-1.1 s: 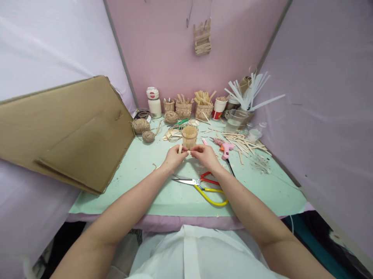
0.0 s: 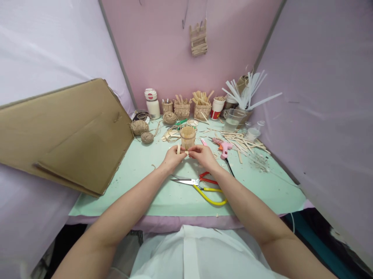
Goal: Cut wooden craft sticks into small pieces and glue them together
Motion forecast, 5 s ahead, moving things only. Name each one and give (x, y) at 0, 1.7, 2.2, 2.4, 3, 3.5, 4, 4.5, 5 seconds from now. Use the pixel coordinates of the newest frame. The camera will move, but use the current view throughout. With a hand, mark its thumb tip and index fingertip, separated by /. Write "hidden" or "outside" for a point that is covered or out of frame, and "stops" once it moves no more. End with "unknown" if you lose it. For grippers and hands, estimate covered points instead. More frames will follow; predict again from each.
scissors with yellow and red handles: (200, 184) (201, 186) (220, 180) (218, 184) (217, 185) (217, 185) (219, 187) (223, 193) (224, 195)
short wooden craft stick: (178, 150) (169, 152) (192, 168) (196, 174) (197, 179) (199, 180) (198, 181) (195, 184) (193, 185)
small cut piece of wood: (187, 153) (173, 143) hidden hidden hidden hidden hidden hidden hidden
left hand: (189, 153)/(185, 151) (174, 144)/(175, 144) (198, 157)/(196, 160) (203, 164)/(202, 167) (207, 167)/(204, 172) (208, 168)/(205, 173) (209, 172)/(205, 175) (209, 176)/(206, 181) (206, 178)/(205, 182)
right hand: (189, 152)/(187, 152) (221, 191)/(214, 185) (221, 192)/(221, 194) (217, 193)/(222, 198) (215, 193)/(222, 199) (214, 193)/(222, 199) (218, 195)/(225, 202) (223, 203)/(234, 210) (226, 205)/(236, 212)

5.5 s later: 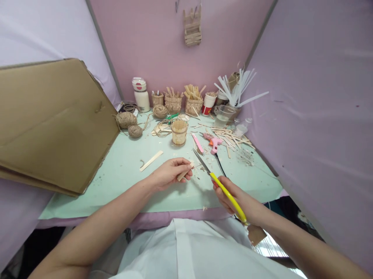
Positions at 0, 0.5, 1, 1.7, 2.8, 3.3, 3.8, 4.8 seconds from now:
scissors with yellow and red handles: (213, 184) (213, 180) (209, 183) (209, 183) (211, 185) (212, 187) (214, 189) (214, 192)
short wooden craft stick: (184, 174) (183, 167) (191, 174) (195, 176) (198, 178) (196, 179) (192, 182) (186, 186)
left hand: (194, 166)/(192, 169) (188, 160)/(190, 162) (197, 165)/(194, 165) (201, 167)/(195, 167) (202, 169)/(197, 169) (203, 171)/(198, 170) (200, 175)/(198, 174) (197, 179)/(196, 179)

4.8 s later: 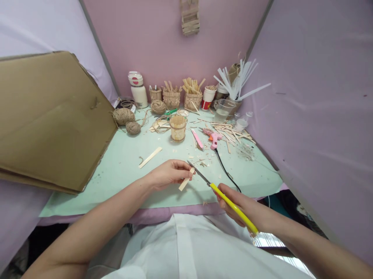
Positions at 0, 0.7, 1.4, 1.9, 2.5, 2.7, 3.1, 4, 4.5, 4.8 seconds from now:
scissors with yellow and red handles: (214, 188) (215, 179) (212, 179) (209, 181) (208, 181) (208, 181) (208, 181) (208, 181) (210, 182) (210, 184)
short wooden craft stick: (185, 182) (188, 167) (188, 160) (193, 174) (194, 174) (195, 174) (195, 174) (197, 174) (196, 175) (194, 177)
left hand: (196, 175)/(195, 175) (193, 164)/(194, 164) (191, 159)/(193, 160) (199, 164)/(195, 164) (200, 164)/(195, 164) (200, 164)/(195, 165) (200, 164)/(194, 165) (201, 164)/(195, 165) (201, 165)/(196, 166) (200, 167)/(196, 167)
right hand: (218, 196)/(225, 206) (215, 188)/(224, 197) (211, 188)/(219, 195) (207, 192)/(215, 195) (206, 191)/(213, 195) (206, 191)/(213, 196) (206, 191)/(213, 197) (206, 191)/(214, 196) (208, 194)/(213, 200) (209, 195)/(213, 202)

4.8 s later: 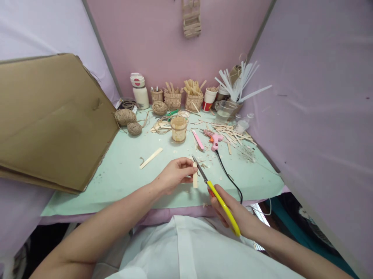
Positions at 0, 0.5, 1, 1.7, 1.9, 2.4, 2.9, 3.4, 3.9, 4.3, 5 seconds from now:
scissors with yellow and red handles: (210, 185) (212, 189) (212, 190) (213, 195) (214, 195) (216, 176) (209, 145) (214, 141) (211, 141) (207, 145) (218, 142)
short wooden craft stick: (195, 178) (190, 181) (191, 183) (186, 185) (184, 185) (184, 168) (188, 170) (194, 163) (192, 164) (191, 165) (199, 165)
left hand: (201, 168)/(197, 168) (198, 173)/(196, 172) (199, 174)/(197, 173) (195, 179)/(196, 178) (195, 180)/(195, 179) (189, 161)/(189, 160) (191, 162)/(186, 159) (182, 156)/(186, 154) (187, 159)/(186, 162) (189, 166)/(189, 170) (188, 171)/(194, 172)
right hand: (210, 196)/(214, 203) (211, 198)/(217, 206) (210, 202)/(221, 209) (214, 206)/(228, 214) (216, 205)/(227, 216) (215, 189)/(219, 198) (193, 156)/(201, 153) (198, 151)/(205, 149) (196, 153)/(203, 149) (194, 156)/(202, 150) (203, 152)/(210, 147)

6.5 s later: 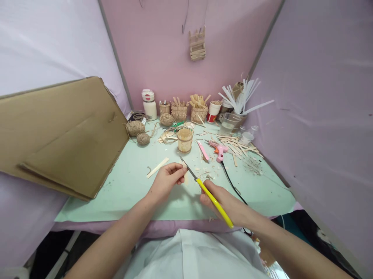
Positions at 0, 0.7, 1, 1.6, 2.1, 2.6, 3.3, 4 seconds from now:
scissors with yellow and red handles: (202, 185) (199, 184) (198, 184) (198, 184) (196, 182) (195, 181) (223, 166) (208, 182)
left hand: (187, 168)/(187, 171) (187, 169)/(185, 173) (186, 169)/(184, 173) (186, 171)/(183, 176) (184, 171)/(182, 174) (183, 170)/(181, 174) (178, 163)/(176, 167) (178, 167)/(178, 167)
right hand: (200, 197)/(208, 200) (196, 192)/(204, 199) (194, 193)/(204, 199) (191, 193)/(204, 199) (190, 187)/(202, 198) (188, 186)/(202, 198) (219, 172)/(221, 182) (206, 194)/(214, 194)

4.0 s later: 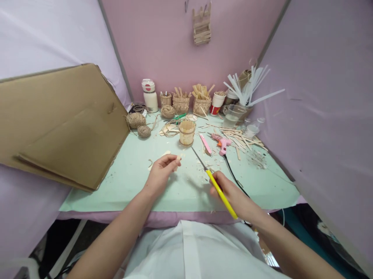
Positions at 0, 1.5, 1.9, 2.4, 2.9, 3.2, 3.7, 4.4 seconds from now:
scissors with yellow and red handles: (210, 175) (215, 179) (216, 180) (219, 182) (225, 189) (227, 191) (237, 164) (225, 160)
small cut piece of wood: (179, 158) (201, 160) (202, 162) (204, 165) (205, 170) (206, 172) (206, 173) (205, 166)
left hand: (180, 160)/(180, 160) (204, 163)/(202, 165) (205, 164)/(203, 166) (207, 166)/(205, 168) (209, 171)/(207, 176) (209, 174)/(208, 176) (208, 174)/(207, 172) (207, 169)/(205, 172)
right hand: (208, 187)/(216, 187) (210, 189)/(218, 194) (212, 187)/(218, 194) (217, 192)/(224, 199) (226, 200)/(232, 207) (227, 203)/(236, 211) (218, 174)/(227, 168) (215, 170)/(224, 172)

